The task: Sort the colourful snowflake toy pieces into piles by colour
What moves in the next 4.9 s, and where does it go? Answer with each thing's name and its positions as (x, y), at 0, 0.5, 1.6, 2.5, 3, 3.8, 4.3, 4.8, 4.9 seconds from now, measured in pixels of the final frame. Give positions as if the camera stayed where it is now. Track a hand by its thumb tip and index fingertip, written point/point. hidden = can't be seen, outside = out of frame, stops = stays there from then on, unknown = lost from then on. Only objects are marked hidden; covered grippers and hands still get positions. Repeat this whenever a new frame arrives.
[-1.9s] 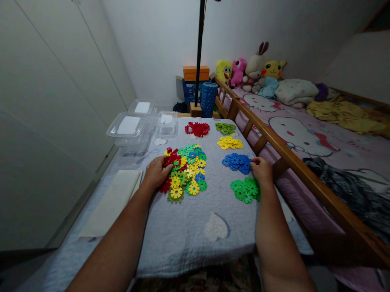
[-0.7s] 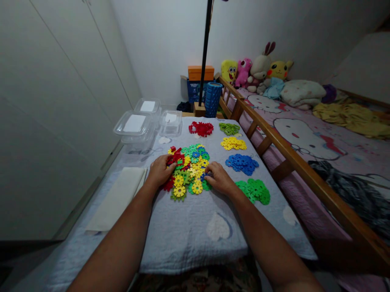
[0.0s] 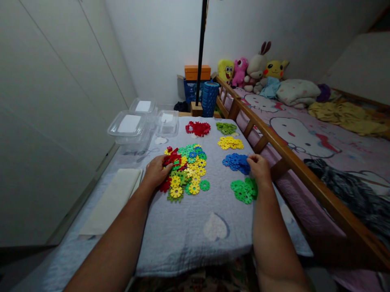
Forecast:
yellow snowflake piece: (202, 163) (202, 163) (202, 163) (211, 160) (231, 144) hidden hidden hidden hidden
green snowflake piece: hidden hidden hidden (202, 156) (202, 156) (202, 156) (204, 157) (244, 178) (249, 183)
right hand: (248, 159)/(247, 159) (255, 162)/(254, 161) (214, 167)/(211, 165) (214, 159)/(214, 158) (233, 142)/(232, 140) (206, 155)/(203, 152) (207, 157)/(206, 156) (245, 177)/(245, 174) (251, 182)/(250, 180)

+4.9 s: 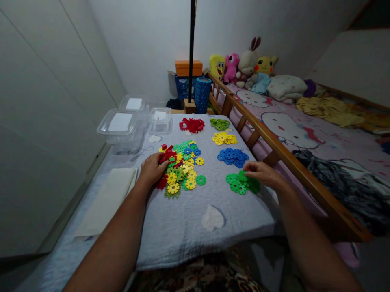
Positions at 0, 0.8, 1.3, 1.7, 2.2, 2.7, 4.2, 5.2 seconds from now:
yellow snowflake piece: (200, 161) (200, 161) (199, 161) (213, 146) (227, 136) (226, 136) hidden hidden
blue snowflake piece: (197, 152) (197, 152) (197, 152) (197, 152) (197, 152) (197, 152) (238, 154) hidden
right hand: (244, 174)/(244, 173) (221, 169)/(219, 168) (201, 163)/(200, 160) (216, 146)/(215, 145) (228, 135)/(228, 134) (227, 135)/(225, 134) (239, 153)/(238, 152) (197, 162)/(196, 157)

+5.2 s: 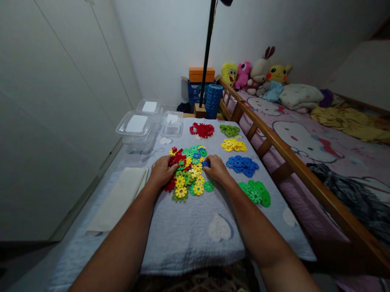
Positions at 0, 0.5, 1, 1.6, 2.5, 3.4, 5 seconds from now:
blue snowflake piece: (205, 165) (236, 160) (248, 162) hidden hidden hidden hidden
green snowflake piece: (208, 187) (208, 187) (208, 187) (208, 187) (252, 186) hidden hidden
yellow snowflake piece: hidden hidden hidden hidden (204, 179) (204, 180) (238, 145)
left hand: (176, 165)/(175, 158) (177, 164)/(175, 157) (185, 179)/(181, 163) (185, 201)/(176, 169) (201, 192)/(195, 173) (185, 180)/(178, 166) (175, 174)/(172, 167)
right hand: (206, 168)/(205, 162) (237, 159)/(237, 158) (248, 160)/(249, 158) (215, 180)/(213, 176) (253, 188)/(253, 188) (207, 188)/(205, 182) (241, 146)/(239, 144)

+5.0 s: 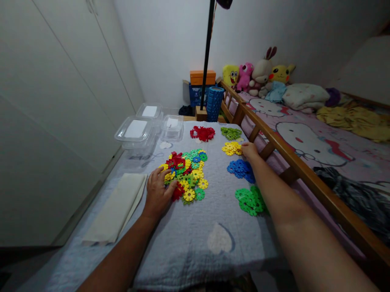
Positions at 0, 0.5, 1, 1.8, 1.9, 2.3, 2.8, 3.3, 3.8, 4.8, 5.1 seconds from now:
blue snowflake piece: (196, 160) (196, 160) (202, 158) (211, 154) (225, 154) (245, 165) (243, 164) hidden hidden hidden hidden
green snowflake piece: hidden hidden hidden (197, 165) (197, 165) (197, 165) (197, 165) (198, 166) (199, 167) (258, 194) (253, 195)
left hand: (174, 180)/(171, 173) (173, 161)/(166, 157) (171, 161)/(170, 158) (173, 162)/(172, 159) (173, 162)/(172, 159) (173, 162)/(172, 159) (175, 164)/(171, 157) (176, 165)/(172, 157) stops
right hand: (242, 150)/(240, 147) (218, 152)/(217, 150) (197, 161)/(198, 155) (214, 155)/(215, 154) (227, 154)/(227, 152) (246, 164)/(245, 162) (245, 162)/(244, 160) (199, 169)/(194, 162) (200, 171)/(197, 163) (260, 192)/(261, 191) (252, 195)/(250, 193)

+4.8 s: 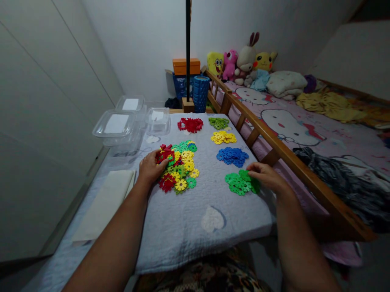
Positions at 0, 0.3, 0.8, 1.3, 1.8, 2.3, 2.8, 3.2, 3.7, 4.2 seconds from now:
yellow snowflake piece: (190, 165) (190, 165) (190, 165) (190, 165) (190, 169) (224, 137) (223, 136) (223, 136) hidden hidden
right hand: (246, 174)/(247, 173) (239, 177)/(238, 176) (234, 181)/(229, 180) (197, 172)/(190, 166) (193, 169)/(189, 166) (224, 139)/(225, 137) (225, 135)/(224, 133) (224, 135)/(223, 132) (189, 155)/(188, 152) (192, 156)/(192, 152)

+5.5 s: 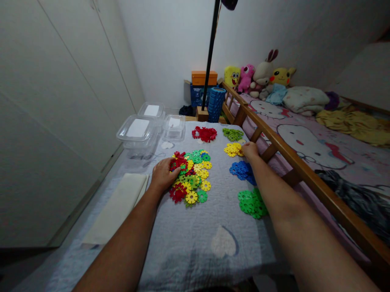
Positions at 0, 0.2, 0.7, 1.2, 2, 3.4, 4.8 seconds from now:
green snowflake piece: (206, 157) (206, 157) (206, 157) (220, 154) (257, 198) hidden hidden
blue snowflake piece: hidden hidden hidden (205, 154) (205, 154) (209, 155) (251, 165)
right hand: (243, 148)/(243, 147) (240, 144)/(237, 143) (207, 159)/(209, 157) (219, 156)/(221, 153) (257, 197)/(257, 197) (210, 156)/(209, 153) (251, 163)/(248, 162)

